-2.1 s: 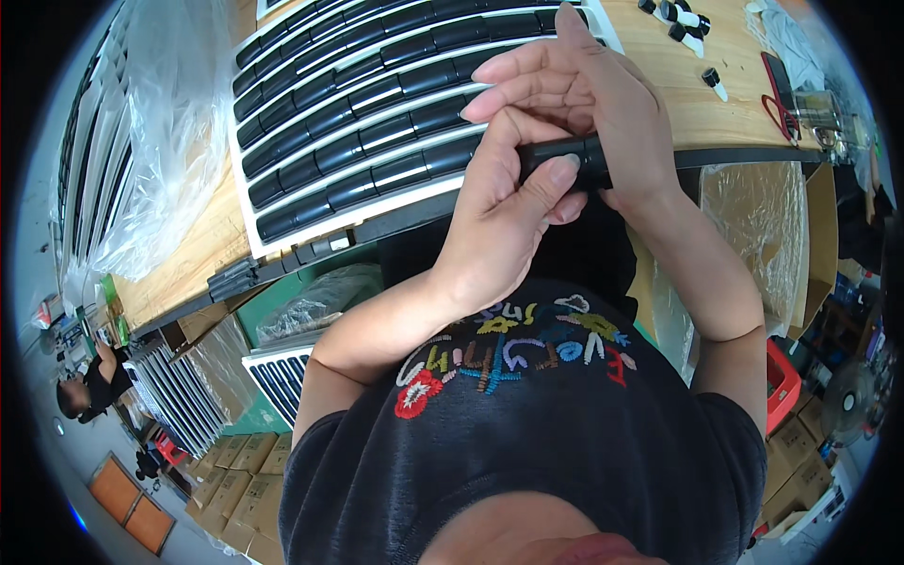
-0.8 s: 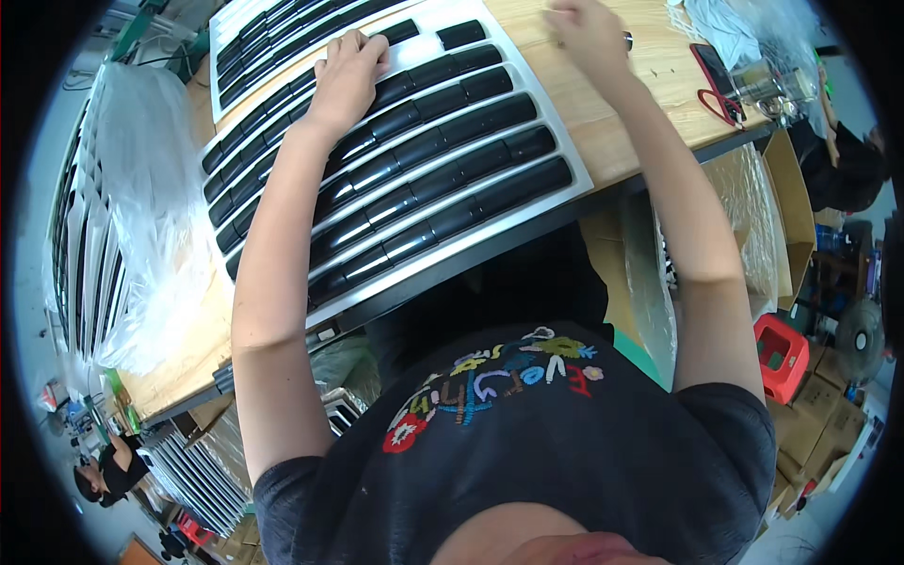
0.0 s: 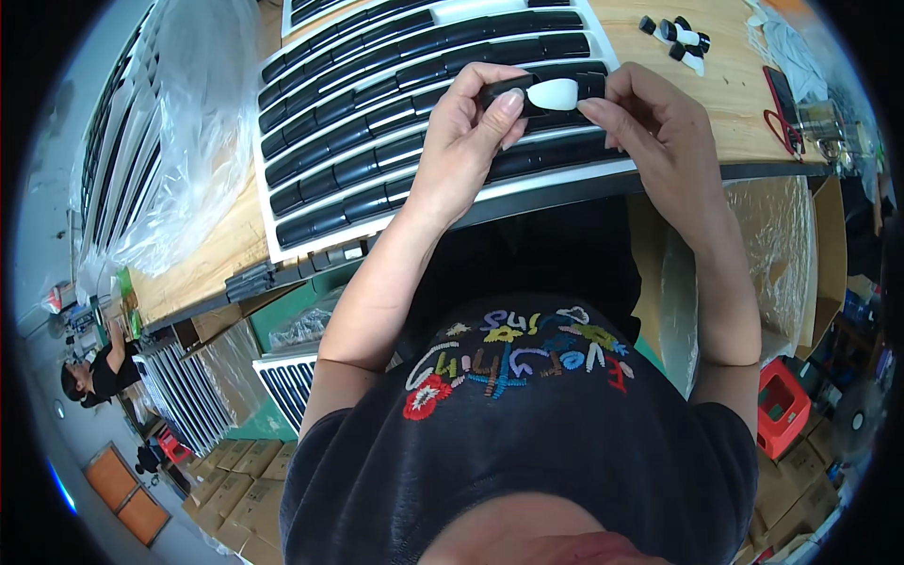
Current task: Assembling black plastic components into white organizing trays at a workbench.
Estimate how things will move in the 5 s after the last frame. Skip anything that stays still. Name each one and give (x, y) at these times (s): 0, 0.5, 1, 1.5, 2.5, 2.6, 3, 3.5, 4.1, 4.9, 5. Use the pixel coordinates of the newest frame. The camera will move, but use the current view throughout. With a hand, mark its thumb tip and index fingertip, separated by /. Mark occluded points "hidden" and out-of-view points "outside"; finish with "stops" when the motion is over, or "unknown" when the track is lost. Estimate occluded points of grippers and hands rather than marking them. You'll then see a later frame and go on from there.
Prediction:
black plastic tube: (506, 96) (501, 123) (478, 88) (492, 1) stops
black plastic tube: (412, 21) (412, 21) (412, 21) (414, 17) (475, 88) (479, 96) (482, 119) (460, 119) (437, 14) stops
black plastic tube: (374, 34) (374, 34) (374, 34) (374, 34) (374, 34) (374, 34) (374, 34) (374, 34) (383, 32) (486, 90) (489, 89)
white brush head with black base: (568, 93) (538, 117) (508, 79) outside hidden hidden hidden hidden hidden hidden hidden
white brush head with black base: (650, 27) (650, 27) (650, 27) (652, 25) (539, 74) (533, 81) (526, 110) (500, 113) (452, 10) stops
white brush head with black base: hidden hidden hidden hidden (674, 33) (674, 33) (674, 33) (674, 33) (674, 33) (545, 64) (543, 66)
left hand: (517, 98)/(527, 81) (524, 125)/(530, 111) (492, 80)/(490, 66) (422, 9)/(424, 5) (500, 91)/(488, 70) (504, 99)/(492, 78) (506, 120)/(499, 106) (488, 126)/(477, 105) (380, 34)/(388, 25) (505, 90)/(504, 71) (505, 90)/(503, 72)
right hand: (594, 102)/(613, 115) (556, 137)/(593, 143) (516, 79)/(541, 86) outside/(646, 4) (570, 71)/(567, 76) (557, 80)/(559, 85) (532, 123)/(563, 129) (499, 124)/(537, 135) outside (591, 59)/(582, 56) (576, 71)/(568, 67)

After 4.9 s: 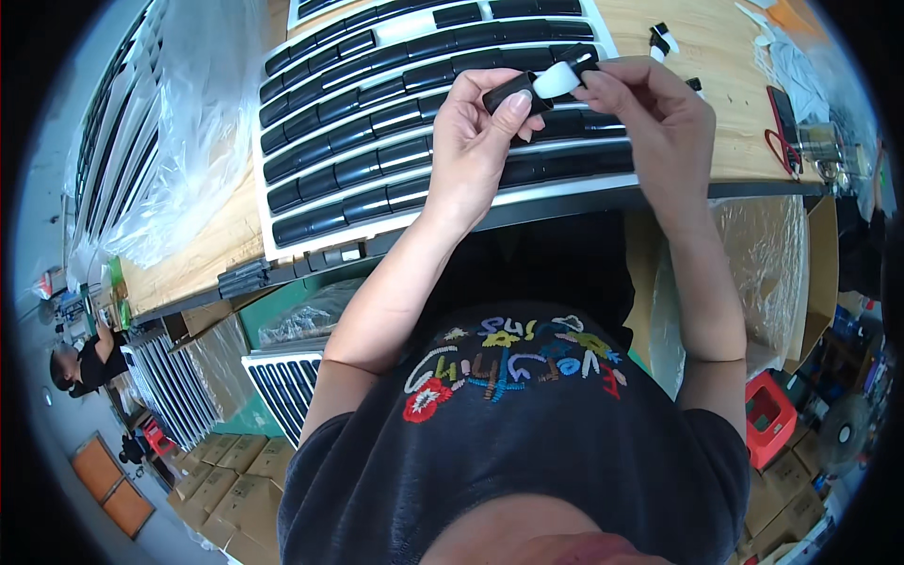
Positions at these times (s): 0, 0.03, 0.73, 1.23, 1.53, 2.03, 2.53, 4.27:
black tube with fitted end piece: (559, 6) (559, 6) (559, 6) (559, 6) (559, 6) (559, 6) (559, 6) (512, 11)
black plastic tube: (514, 7) (514, 7) (514, 7) (514, 7) (514, 7) (514, 7) (514, 7) (465, 18)
black plastic tube: (456, 16) (456, 16) (456, 16) (456, 16) (456, 16) (456, 16) (456, 16) (422, 28)
black plastic tube: (510, 96) (513, 96) (506, 164) (425, 15) (412, 24) (412, 24) (412, 24) (381, 44)
black plastic tube: (356, 44) (356, 44) (356, 44) (366, 35) (369, 36) (357, 19) (470, 108) (558, 5)
white brush head with black base: (566, 75) (566, 77) (554, 160) (450, 11) (427, 20) (427, 20) (427, 20) hidden
white brush head with black base: (658, 48) (658, 48) (658, 48) (658, 48) (658, 48) (658, 49) (510, 102) (576, 4)
left hand: (527, 97)/(525, 78) (527, 97)/(524, 78) (535, 175)/(526, 155) (371, 33)/(381, 16) (368, 39)/(378, 28) (382, 21)/(371, 5) (499, 109)/(494, 92) (338, 32)/(335, 26)
right hand: (613, 74)/(603, 70) (598, 85)/(589, 80) (552, 182)/(584, 192) (444, 8)/(471, 15) (458, 1)/(482, 1) (664, 51)/(667, 49) (547, 109)/(550, 112) (590, 0)/(598, 10)

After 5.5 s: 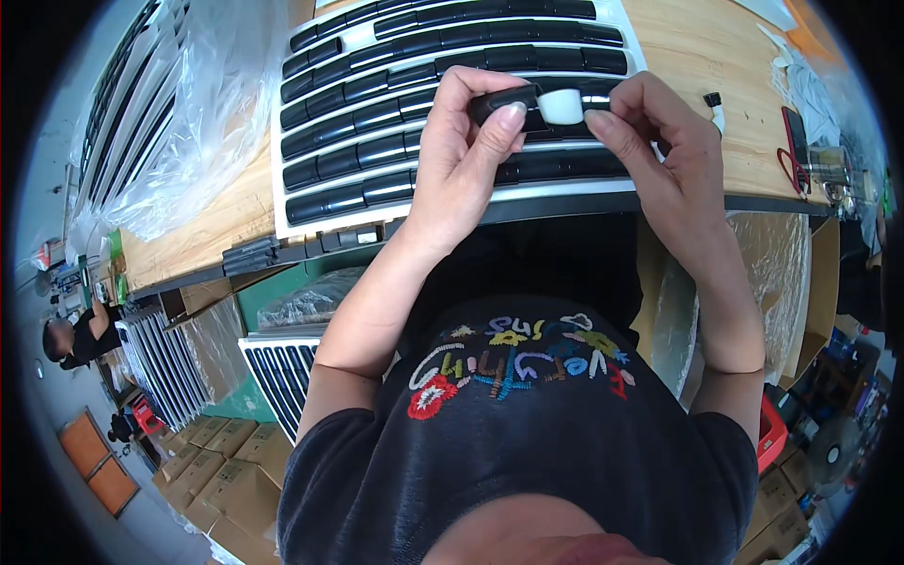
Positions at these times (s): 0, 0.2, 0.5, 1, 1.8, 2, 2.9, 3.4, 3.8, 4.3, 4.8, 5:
black tube with fitted end piece: (530, 7) (530, 7) (530, 7) (530, 7) (530, 7) (530, 7) (530, 7) (530, 7) (530, 7) (530, 7) outside (501, 3)
black plastic tube: (484, 8) (484, 8) (484, 8) (484, 8) (484, 8) (484, 8) (484, 8) (484, 8) (484, 8) (484, 8) (449, 5) (459, 7)
black plastic tube: (439, 14) (439, 14) (439, 14) (439, 14) (439, 14) (439, 14) (439, 14) (439, 14) (439, 14) (439, 14) (405, 14) (414, 17)
black plastic tube: (395, 25) (395, 25) (395, 25) (395, 25) (395, 25) (395, 25) (395, 25) (395, 25) (395, 25) (395, 25) (362, 22) (371, 33)
black plastic tube: (572, 8) (572, 8) (572, 8) (572, 8) (572, 8) (572, 8) (572, 8) (572, 8) (572, 8) (572, 8) outside (543, 2)
black plastic tube: (501, 106) (511, 120) (511, 140) (513, 115) (582, 6) (582, 6) (582, 6) (582, 6) (582, 6) (582, 6) (580, 6) (519, 4)
black plastic tube: (323, 51) (323, 51) (323, 51) (323, 51) (306, 56) (365, 54) (563, 147) (567, 192) (521, 109) (636, 10) hidden hidden
black plastic tube: (295, 65) (295, 65) (295, 65) (295, 65) (295, 65) (295, 65) (295, 65) (295, 65) (295, 65) (304, 60) (397, 61) (468, 103)
white brush head with black base: (575, 106) (565, 118) (562, 139) (544, 113) (591, 9) (591, 9) hidden hidden hidden hidden hidden hidden
white brush head with black base: (715, 107) (715, 107) (715, 107) (715, 107) (718, 105) (719, 104) (605, 148) (598, 195) (551, 101) (656, 11) hidden hidden
left hand: (521, 110)/(521, 92) (532, 123)/(530, 102) (529, 136)/(529, 120) (521, 106)/(517, 90) (316, 34)/(314, 33) (359, 27)/(360, 33) (570, 141)/(574, 134) (573, 187)/(577, 176) (532, 105)/(537, 103) (301, 63)/(310, 53) (415, 64)/(398, 45) (466, 88)/(473, 75)
right hand: (593, 120)/(619, 132) (572, 137)/(599, 148) (560, 161)/(591, 167) (550, 111)/(574, 122) (683, 31)/(683, 27) (722, 112)/(729, 111) (649, 104)/(610, 96) (586, 77)/(525, 125) (568, 82)/(556, 75) (652, 2)/(667, 13) (602, 5)/(619, 13) (646, 19)/(664, 25)

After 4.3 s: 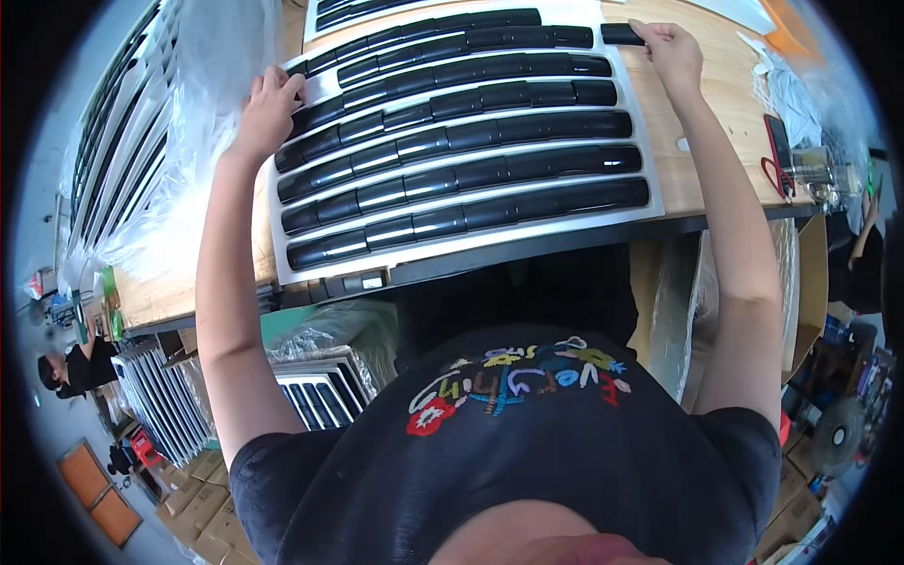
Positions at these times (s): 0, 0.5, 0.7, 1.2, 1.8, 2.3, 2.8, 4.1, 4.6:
black tube with fitted end piece: (483, 40) (476, 39) (414, 51) stops
black plastic tube: (439, 47) (431, 47) (371, 64) stops
black plastic tube: (397, 58) (389, 59) (331, 79) stops
black plastic tube: (357, 71) (347, 69) (295, 97) stops
black plastic tube: (528, 37) (522, 36) (459, 42) stops
black plastic tube: (572, 37) (564, 36) (504, 38) stops
black plastic tube: (617, 34) hidden hidden hidden hidden hidden hidden (548, 36) (548, 36)
black plastic tube: (292, 97) (395, 107) (474, 151) (580, 169) (564, 192) (560, 207) (575, 213) (605, 33) (592, 39)
white brush head with black base: (684, 144) (684, 144) (680, 142) (670, 137) (597, 188) (588, 196) (607, 205) (625, 34) (609, 38)
left hand: (289, 100)/(298, 90) (407, 107)/(389, 88) (460, 134)/(465, 118) (571, 162)/(573, 149) (568, 188)/(564, 169) (562, 197)/(565, 185) (581, 204)/(581, 194) (540, 172)/(536, 122) (550, 175)/(546, 127)
right hand: (633, 23)/(646, 33) (583, 30)/(600, 37) (627, 42)/(645, 46) (679, 139)/(677, 147) (608, 201)/(619, 211) (597, 205)/(605, 212) (650, 143)/(616, 171) (620, 25)/(628, 30) (605, 25)/(611, 44)

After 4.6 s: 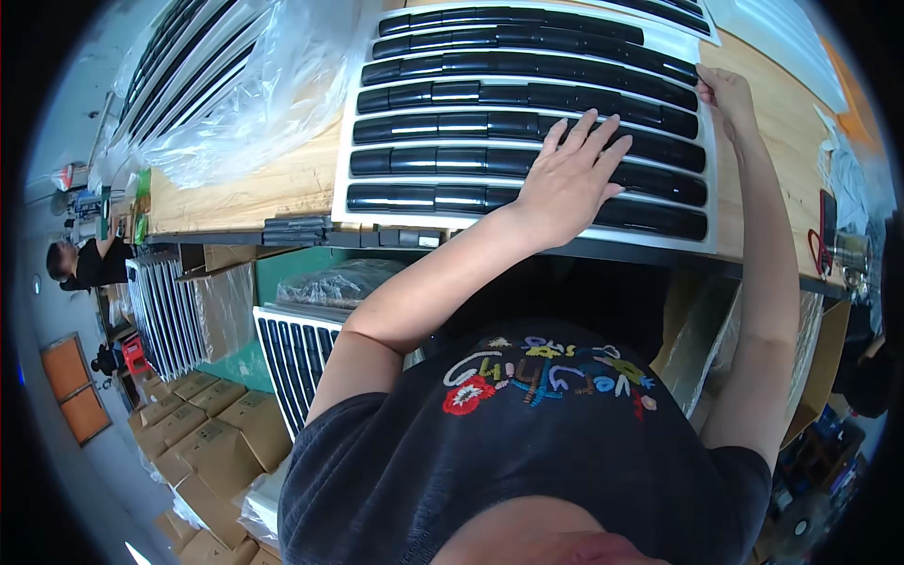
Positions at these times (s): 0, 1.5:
left hand: (617, 186)/(624, 141) (496, 91)/(491, 56)
right hand: (692, 61)/(694, 80) (787, 455)/(783, 447)

